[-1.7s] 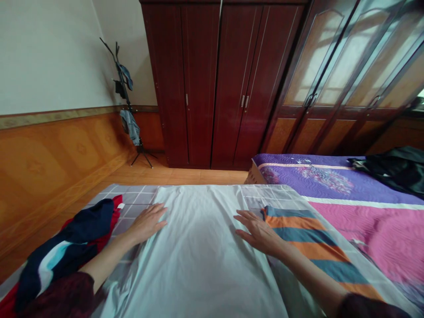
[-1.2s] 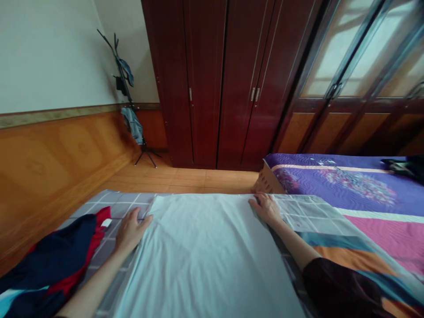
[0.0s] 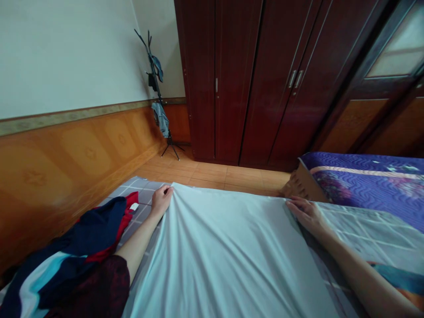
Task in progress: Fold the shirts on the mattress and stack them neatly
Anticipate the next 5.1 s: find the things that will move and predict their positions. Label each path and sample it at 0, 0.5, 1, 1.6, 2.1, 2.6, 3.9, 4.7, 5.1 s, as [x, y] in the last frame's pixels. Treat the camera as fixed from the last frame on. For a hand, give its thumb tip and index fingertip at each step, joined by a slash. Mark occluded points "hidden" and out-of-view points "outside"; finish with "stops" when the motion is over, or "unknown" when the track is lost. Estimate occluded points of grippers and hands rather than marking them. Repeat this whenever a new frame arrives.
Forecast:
light gray T-shirt: [222, 274] [224, 279] [225, 281] [226, 276] [229, 278] [223, 277] [215, 315] [214, 314] outside
left hand: [172, 188]/[173, 191] [175, 191]/[174, 192] [173, 189]/[172, 191] [177, 191]/[176, 193] [178, 191]/[175, 195] [177, 190]/[175, 194] outside [123, 287]/[121, 290] [117, 291]/[122, 290]

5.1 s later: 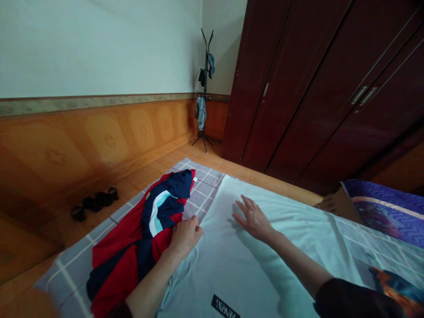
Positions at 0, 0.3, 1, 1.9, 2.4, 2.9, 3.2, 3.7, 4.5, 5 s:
light gray T-shirt: [258, 265] [262, 262] [254, 287] outside outside [278, 315] [263, 300] [260, 299] [259, 296] [275, 311]
left hand: [196, 227]/[197, 228] [197, 227]/[196, 227] [205, 235]/[205, 233] unknown
right hand: [237, 213]/[238, 202] [212, 191]/[217, 181] [265, 243]/[268, 222] unknown

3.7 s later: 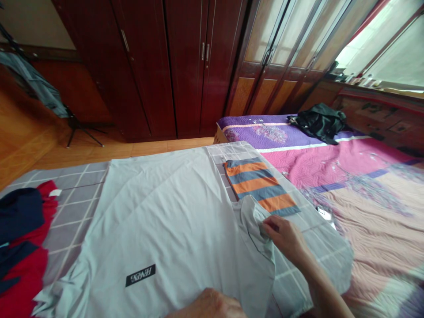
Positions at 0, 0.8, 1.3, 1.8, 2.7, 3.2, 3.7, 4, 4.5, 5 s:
light gray T-shirt: [171, 234] [170, 233] [167, 236] [165, 231] [168, 232] [167, 229] [166, 224] [169, 234] [167, 230] [167, 229]
left hand: outside outside outside [216, 217]/[215, 207] [212, 229]/[210, 229] [195, 215]/[198, 214] [194, 217]/[196, 209] [228, 267]/[234, 239] [241, 299]/[239, 254] [242, 291]/[242, 252]
right hand: [263, 222]/[263, 228] [277, 216]/[281, 226] [229, 260]/[226, 257] [265, 285]/[253, 260] [263, 288]/[253, 276] [258, 298]/[244, 293] [257, 311]/outside [248, 269]/[243, 272] [231, 207]/[218, 204] [230, 198]/[228, 203]

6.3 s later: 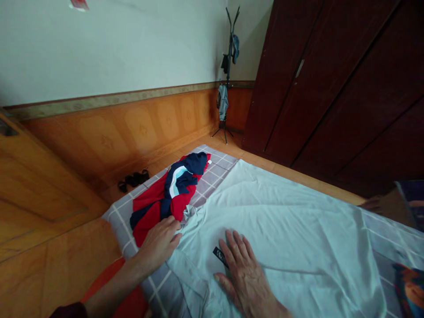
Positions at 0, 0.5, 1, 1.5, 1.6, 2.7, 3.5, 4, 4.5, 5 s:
light gray T-shirt: [265, 243] [273, 246] [277, 245] [284, 253] [289, 257] [289, 268] [287, 269] [285, 265] [285, 266] [280, 268]
left hand: [180, 233]/[180, 237] [185, 238]/[184, 235] [180, 234]/[176, 227] [210, 247]/[217, 240] [221, 272]/[234, 264] [188, 254]/[189, 256] outside [176, 289]/[175, 287] [161, 288]/[163, 283] [150, 276]/[152, 280]
right hand: [220, 273]/[219, 243] [225, 275]/[222, 251] [236, 260]/[234, 240] [247, 249]/[242, 236] [254, 243]/[249, 232] [234, 272]/[228, 273] [234, 271]/[226, 267] [234, 277]/[223, 270] [236, 284]/[225, 279] [234, 281]/[226, 285]

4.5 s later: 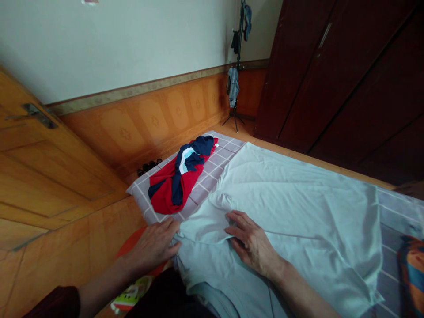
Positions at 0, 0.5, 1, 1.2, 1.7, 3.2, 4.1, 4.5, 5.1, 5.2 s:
light gray T-shirt: [282, 228] [277, 230] [270, 224] [268, 221] [267, 215] [265, 208] [267, 208] [257, 207] [259, 202] [259, 203]
left hand: [174, 238]/[176, 236] [166, 230]/[168, 234] [213, 186]/[217, 191] [215, 179]/[217, 184] [218, 188]/[216, 188] [209, 183]/[214, 183] [222, 188]/[222, 190] [226, 201]/[237, 185] [224, 206]/[237, 187] [224, 205]/[237, 187]
right hand: [236, 240]/[226, 235] [234, 237]/[227, 239] [230, 243]/[221, 228] [230, 244]/[220, 225] [230, 239]/[223, 220] [235, 192]/[230, 194] [231, 196]/[227, 187] [240, 174]/[242, 168] [237, 150]/[242, 144] [237, 152]/[245, 144]

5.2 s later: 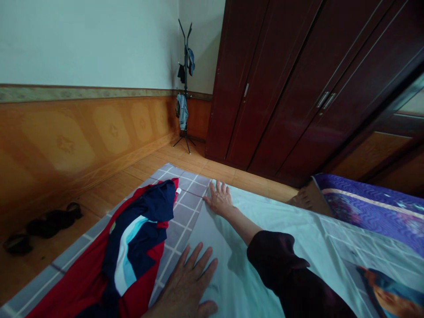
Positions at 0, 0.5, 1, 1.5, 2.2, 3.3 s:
light gray T-shirt: [253, 284] [252, 289] [252, 292] [253, 294] [259, 296] outside
left hand: [206, 309]/[219, 263] [202, 299]/[218, 263] [206, 293]/[219, 267] [205, 294]/[218, 266] [206, 295]/[217, 265] outside/[233, 288]
right hand: [205, 197]/[212, 184] [217, 201]/[226, 189] [249, 209]/[256, 198] [278, 214]/[286, 205] [267, 238]/[274, 220] outside

